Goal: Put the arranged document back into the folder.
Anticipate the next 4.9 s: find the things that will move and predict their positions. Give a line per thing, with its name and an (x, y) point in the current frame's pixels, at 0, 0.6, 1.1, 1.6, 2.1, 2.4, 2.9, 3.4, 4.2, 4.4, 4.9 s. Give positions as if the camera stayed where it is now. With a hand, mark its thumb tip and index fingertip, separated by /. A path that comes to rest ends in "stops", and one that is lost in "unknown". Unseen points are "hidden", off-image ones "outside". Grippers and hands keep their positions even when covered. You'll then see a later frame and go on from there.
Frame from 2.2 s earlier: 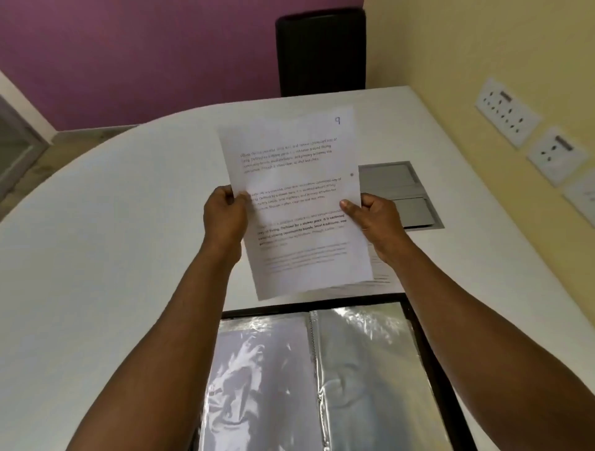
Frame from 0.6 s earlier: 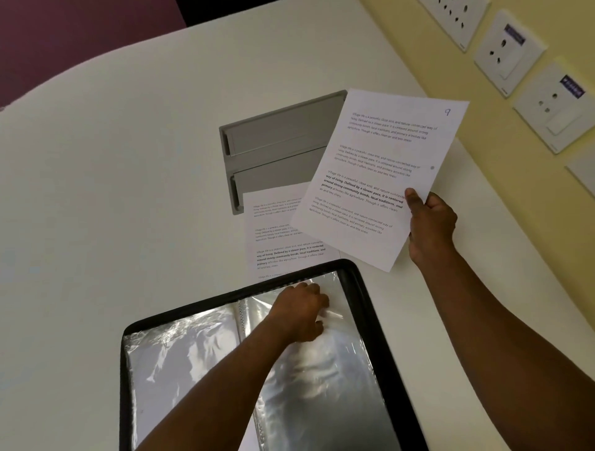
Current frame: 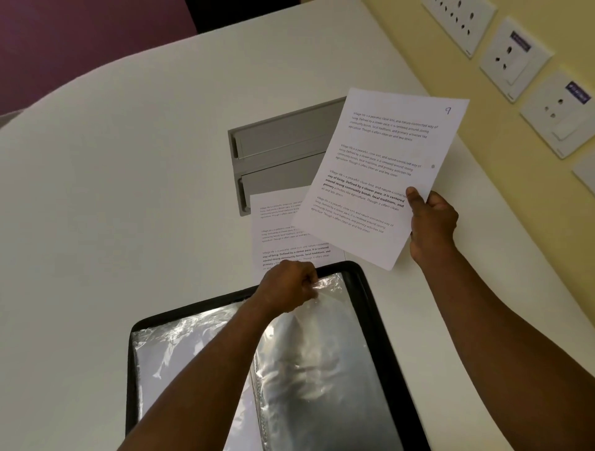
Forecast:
printed sheet numbered 9: (380, 176) (385, 171) (379, 175) (364, 178) (314, 177) (290, 178) (279, 221) (281, 231) (282, 239) (284, 242) (286, 267)
left hand: (316, 294)/(314, 283) (316, 274)/(328, 257) (301, 293)/(303, 287) (301, 289)/(303, 288) (300, 296)/(300, 282) (302, 305)/(301, 297) (303, 297)/(297, 288) (279, 294)/(282, 292) (272, 296)/(270, 296) (278, 301)/(271, 301) (279, 294)/(276, 298)
right hand: (409, 190)/(407, 190) (413, 188)/(412, 187) (405, 191)/(404, 190) (393, 193)/(392, 193) (343, 191)/(343, 189) (318, 197)/(318, 193) (311, 226)/(310, 219) (314, 227)/(313, 217) (313, 231)/(313, 224) (309, 234)/(309, 229) (318, 265)/(310, 256)

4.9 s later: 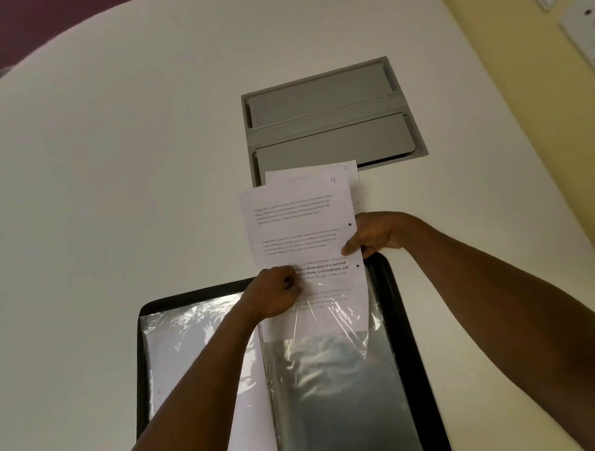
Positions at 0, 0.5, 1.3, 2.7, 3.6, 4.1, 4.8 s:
printed sheet numbered 9: (305, 256) (309, 257) (321, 311) (331, 351) (329, 348) (331, 353) (335, 352)
left hand: (296, 285)/(294, 290) (333, 279)/(330, 284) (332, 275)/(327, 279) (298, 284)/(302, 285) (290, 297)/(293, 294) (293, 295)/(296, 292) (292, 290)/(294, 284)
right hand: (341, 256)/(331, 244) (336, 247)/(329, 239) (329, 248)/(330, 240) (324, 268)/(328, 269) (334, 262)/(353, 277) (347, 296)/(371, 287) (348, 274)/(367, 276)

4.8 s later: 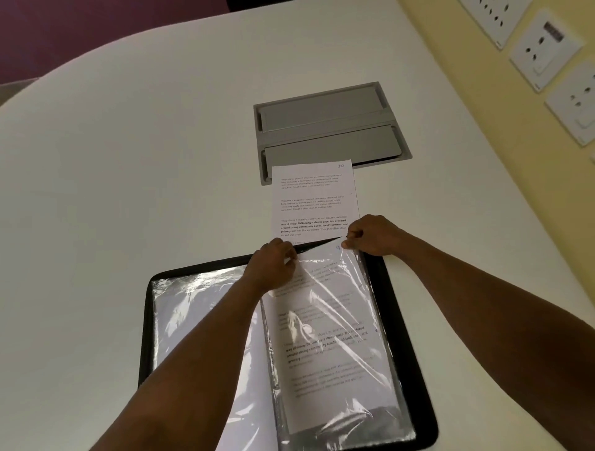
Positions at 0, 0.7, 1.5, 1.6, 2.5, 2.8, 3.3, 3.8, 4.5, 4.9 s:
printed sheet numbered 9: (327, 335) (327, 338) (297, 356) (272, 367) (199, 312) stops
printed sheet numbered 10: (316, 208) (316, 208) (316, 208) (316, 208) (316, 208) (316, 208) (316, 208) (311, 204) (323, 120) (343, 149)
left hand: (292, 260)/(295, 257) (272, 277)/(264, 247) (262, 305)/(262, 293) (247, 296)/(252, 294) (175, 343)/(161, 319) (198, 325)/(184, 307) (258, 254)/(245, 241) (298, 217)/(268, 213) (259, 165)/(260, 165) (302, 271)/(296, 251)
right hand: (342, 245)/(359, 246) (344, 274)/(358, 255) (299, 289)/(290, 288) (273, 285)/(265, 280) (222, 353)/(216, 314) (221, 344)/(219, 308) (323, 235)/(328, 225) (338, 203)/(361, 199) (357, 113)/(362, 111) (375, 143)/(379, 141)

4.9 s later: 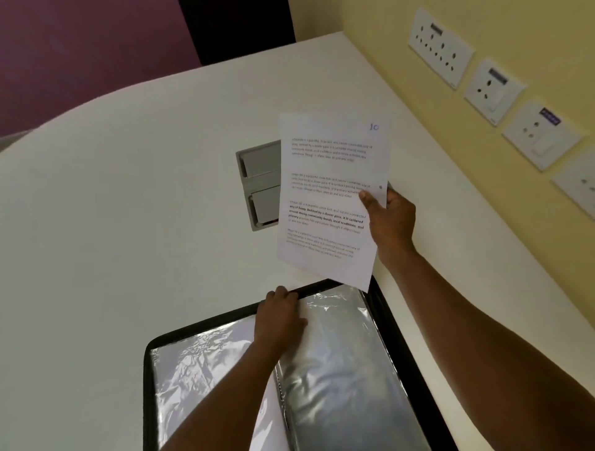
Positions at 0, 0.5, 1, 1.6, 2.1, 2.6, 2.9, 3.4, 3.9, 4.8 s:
printed sheet numbered 10: (332, 197) (359, 220) (368, 213) (363, 197) (357, 182) (319, 194) (310, 221) (314, 234) (305, 254) (310, 271)
left hand: (305, 316)/(296, 296) (302, 311)/(301, 310) (300, 303)/(303, 305) (304, 306)/(308, 306) (302, 301)/(307, 300) (307, 303)/(313, 302) (305, 302)/(307, 299) (298, 314)/(293, 309) (291, 307)/(290, 308) (336, 289)/(338, 293)
right hand: (362, 191)/(365, 189) (389, 213)/(392, 215) (397, 204)/(399, 205) (389, 194)/(391, 193) (382, 184)/(383, 181) (345, 202)/(347, 198) (334, 219)/(335, 216) (340, 224)/(338, 219) (326, 236)/(325, 235) (323, 250)/(323, 247)

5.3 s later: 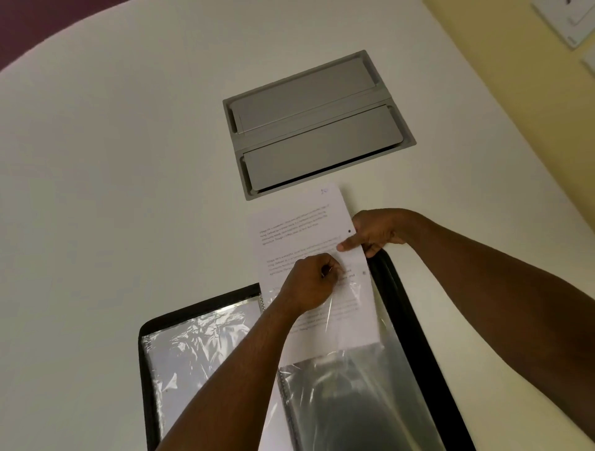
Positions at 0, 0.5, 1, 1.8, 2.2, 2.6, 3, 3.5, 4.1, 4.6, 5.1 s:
printed sheet numbered 9: (200, 372) (200, 372) (200, 372) (200, 372) (200, 372) (200, 372) (200, 372) (200, 372) (200, 372) (233, 394) (237, 391)
printed sheet numbered 10: (313, 274) (321, 292) (328, 319) (345, 354) (348, 365) (347, 374) stops
left hand: (338, 267)/(341, 271) (352, 266)/(348, 272) (350, 264)/(347, 271) (297, 284)/(302, 286) (301, 280)/(306, 284) (300, 289)/(292, 268) (270, 354)/(259, 330) outside/(198, 432) outside outside outside
right hand: (339, 251)/(336, 243) (334, 254)/(335, 251) (344, 263)/(359, 260) (340, 265)/(340, 263) (344, 272)/(344, 274) (358, 268)/(370, 266) (378, 319)/(381, 309) (350, 404)/(353, 371) outside outside outside

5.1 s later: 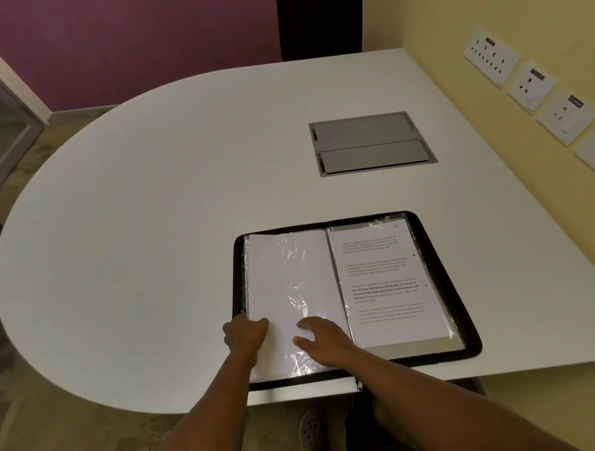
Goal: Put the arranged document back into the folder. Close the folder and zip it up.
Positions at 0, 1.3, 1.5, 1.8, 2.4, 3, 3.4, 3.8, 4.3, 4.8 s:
black zip folder with clear sleeves: (342, 296) (342, 296) (342, 296) (342, 296) (342, 296) (338, 297) (341, 294) (360, 296) (398, 284) (409, 282)
left hand: (268, 321)/(253, 322) (391, 298)/(384, 277) (375, 317)/(371, 288) (373, 321)/(372, 292) (282, 297)/(266, 279) (251, 321)/(244, 324) (248, 304)/(244, 303) (285, 254)/(285, 252) (390, 259)/(390, 236) (390, 295)/(380, 266)
right hand: (294, 337)/(298, 321) (431, 267)/(429, 264) (440, 275)/(434, 272) (410, 288)/(417, 266) (389, 286)/(397, 267) (355, 326)/(358, 294) (318, 368)/(316, 329) (306, 309)/(309, 272) (412, 271)/(410, 239) (488, 278)/(483, 270)

